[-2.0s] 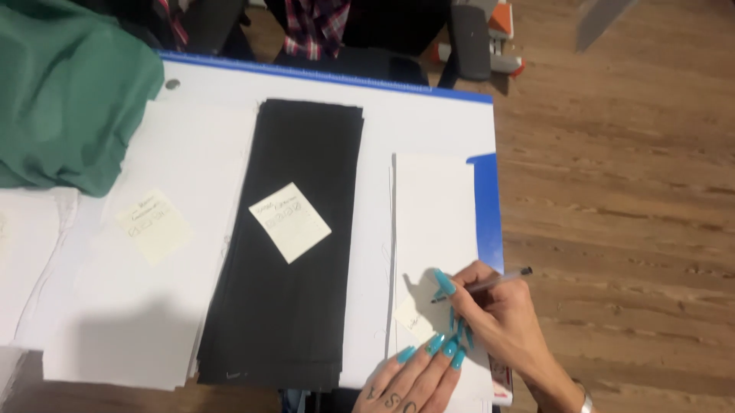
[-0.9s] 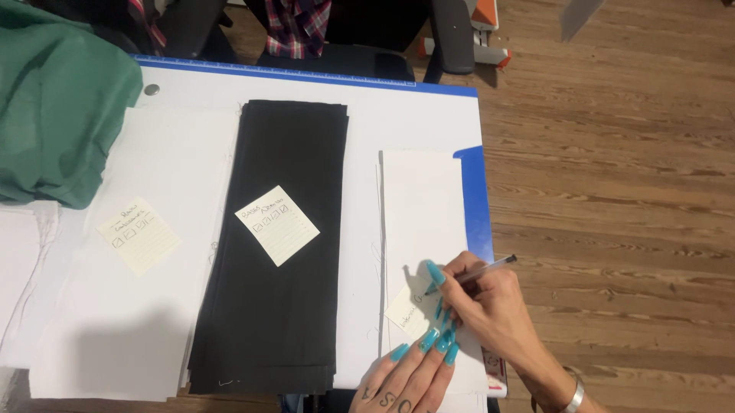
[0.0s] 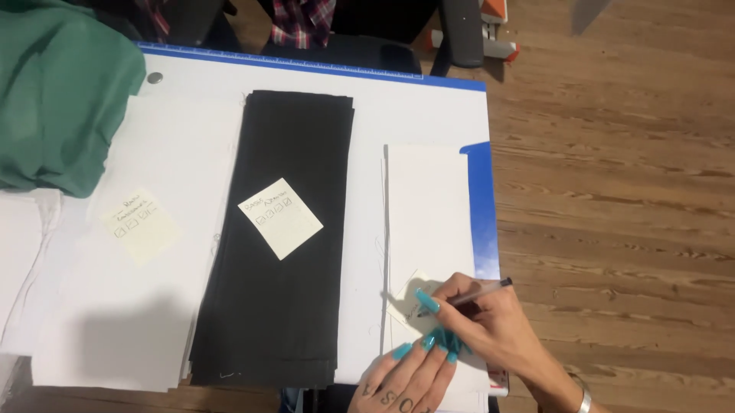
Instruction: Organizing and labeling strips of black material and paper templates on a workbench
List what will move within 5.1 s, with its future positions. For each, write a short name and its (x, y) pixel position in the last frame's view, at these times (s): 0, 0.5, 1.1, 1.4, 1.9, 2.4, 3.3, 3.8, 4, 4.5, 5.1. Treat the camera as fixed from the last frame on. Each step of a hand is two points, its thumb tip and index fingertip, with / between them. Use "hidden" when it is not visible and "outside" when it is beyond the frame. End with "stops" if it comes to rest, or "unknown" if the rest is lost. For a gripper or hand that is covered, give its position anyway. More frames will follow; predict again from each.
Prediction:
ballpoint pen: (465, 298) (468, 297) (478, 286) (477, 288) (479, 286) (491, 294) (516, 301) (498, 321) (481, 320) (473, 316) (475, 314)
left hand: (450, 375)/(453, 357) (449, 377)/(451, 357) (452, 378)/(452, 358) (453, 379)/(453, 360) (453, 381)/(453, 359) (451, 398)/(450, 376) (450, 393)/(450, 377) (451, 401)/(456, 381) (452, 394)/(455, 374) (454, 382)/(453, 373) (456, 383)/(454, 373)
right hand: (434, 298)/(437, 315) (432, 296)/(452, 329) (439, 288)/(454, 326) (441, 286)/(455, 323) (449, 282)/(454, 311) (454, 288)/(455, 307) (479, 292)/(476, 305) (456, 318)/(457, 325) (444, 319)/(447, 327) stops

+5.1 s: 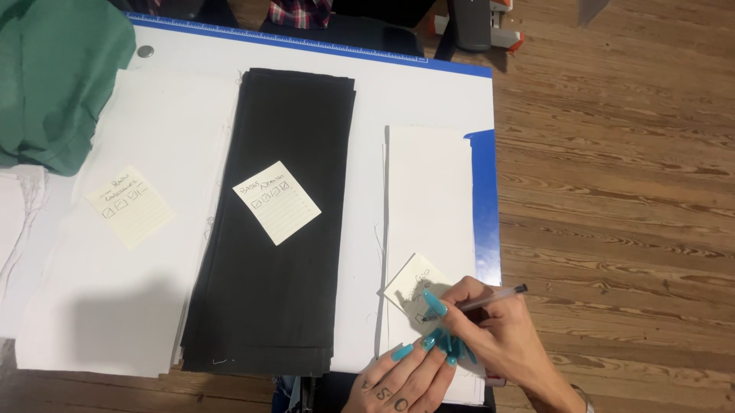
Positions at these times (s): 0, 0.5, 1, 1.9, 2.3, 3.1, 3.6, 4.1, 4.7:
ballpoint pen: (475, 304) (480, 297) (478, 293) (491, 287) (487, 291) (489, 289) (485, 291) (485, 289) (497, 288)
right hand: (440, 304)/(444, 318) (446, 295)/(448, 312) (444, 293)/(450, 317) (452, 284)/(458, 316) (447, 287)/(453, 305) (451, 285)/(455, 302) (450, 288)/(455, 305) (451, 284)/(453, 300) (457, 282)/(464, 308)

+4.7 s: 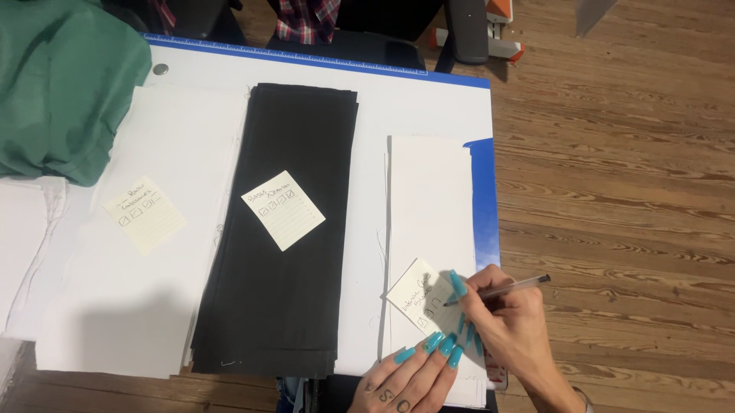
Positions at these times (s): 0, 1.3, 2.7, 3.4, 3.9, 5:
ballpoint pen: (496, 291) (546, 278) (435, 185) (418, 152) (409, 156) (409, 156)
narrow stack of white strips: (433, 255) (431, 264) (422, 198) (422, 205) (422, 203) (419, 195)
pale yellow paper note: (424, 296) (444, 321) (421, 186) (410, 155) (419, 160) (419, 160)
left hand: (457, 379)/(453, 366) outside/(425, 393) (424, 316)/(409, 274) (433, 325)/(404, 273) (440, 338)/(418, 287) outside/(411, 400)
right hand: (457, 285)/(465, 311) (532, 315)/(514, 279) (415, 223)/(410, 172) (397, 190)/(401, 123) (542, 177)/(532, 147) outside

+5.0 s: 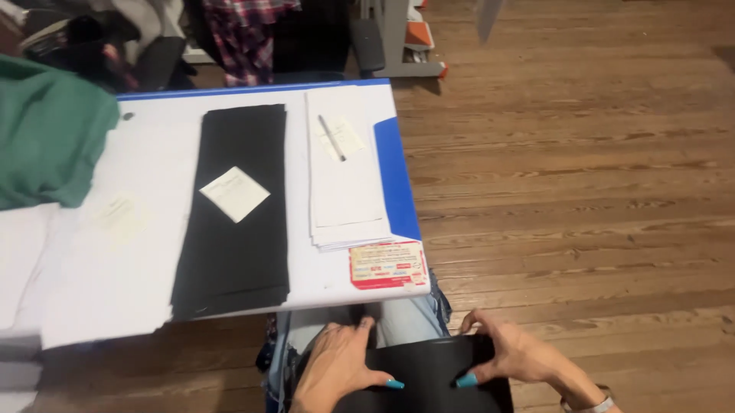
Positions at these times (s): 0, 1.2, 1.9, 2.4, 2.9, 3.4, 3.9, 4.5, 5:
narrow stack of white strips: (345, 168) (345, 168) (345, 168) (345, 168) (347, 171) (316, 145) (295, 138) (292, 127) (296, 129)
wide stack of black strips with label: (234, 210) (234, 210) (218, 167) (220, 160) stops
wide stack of white strips with label: (118, 224) (118, 224) (102, 192) (108, 166) (112, 157) (105, 155) (108, 160) (118, 161) (123, 163)
left hand: (394, 386)/(368, 330) (177, 334)/(123, 307) (133, 267)/(118, 238) (135, 238)/(115, 207) (157, 266)/(117, 236) (186, 259)/(151, 230) (178, 257)/(147, 230) (186, 260)/(159, 230) (203, 316)/(181, 289)
right hand: (466, 382)/(469, 340) (219, 302)/(163, 269) (194, 252)/(173, 223) (191, 244)/(175, 218) (325, 232)/(296, 189) (304, 217)/(284, 179) (281, 200)/(263, 171) (277, 183)/(261, 156) (423, 182)/(424, 172)

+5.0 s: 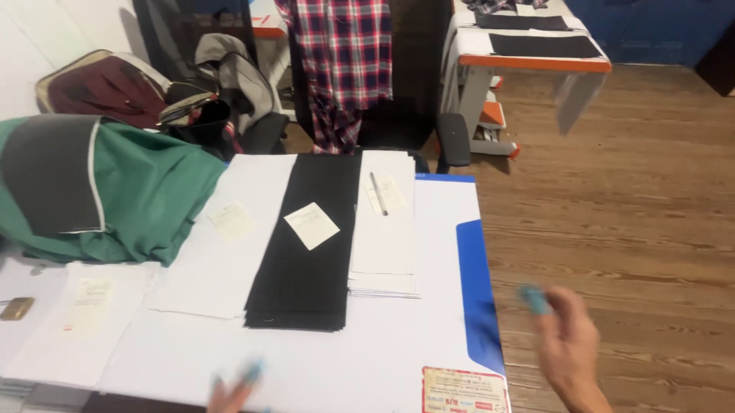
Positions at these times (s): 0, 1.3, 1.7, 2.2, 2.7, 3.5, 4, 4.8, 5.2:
narrow stack of black strips: hidden outside outside (644, 300) (499, 307) (466, 286) (475, 302) (468, 285) (457, 276)
left hand: (267, 394)/(253, 362) outside outside (564, 395)/(524, 301) (494, 395)/(467, 346) (437, 354)/(414, 322) (455, 385)/(459, 333) (448, 293)/(449, 286) (441, 263)/(444, 239)
right hand: (522, 304)/(522, 291) outside outside (611, 349)/(627, 305) (512, 210)/(519, 193) (496, 218)/(524, 184) (498, 385)/(482, 323) (534, 334)/(538, 299) (504, 351)/(483, 340)

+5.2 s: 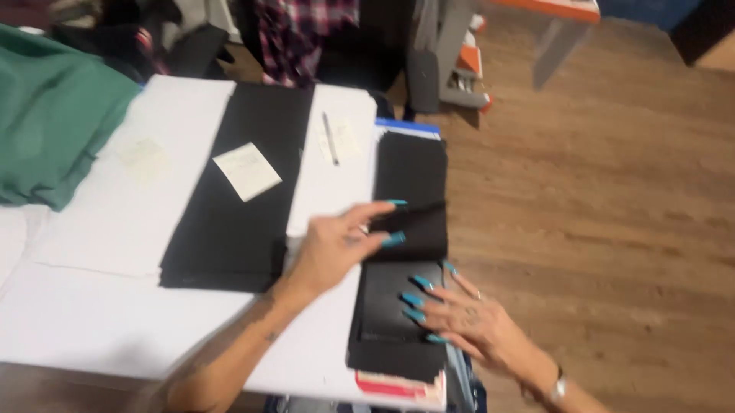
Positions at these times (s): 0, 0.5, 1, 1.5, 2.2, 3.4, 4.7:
left hand: (386, 240)/(392, 212) (377, 236)/(400, 234) (377, 237)/(395, 201) (369, 241)/(401, 213) (385, 265)/(403, 265) (372, 248)/(401, 234) (401, 288)/(409, 242)
right hand: (444, 336)/(423, 323) (448, 247)/(450, 253) (448, 360)/(428, 313) (451, 352)/(432, 339) (440, 290)/(442, 308) (438, 276)/(442, 301) (439, 251)/(444, 282)

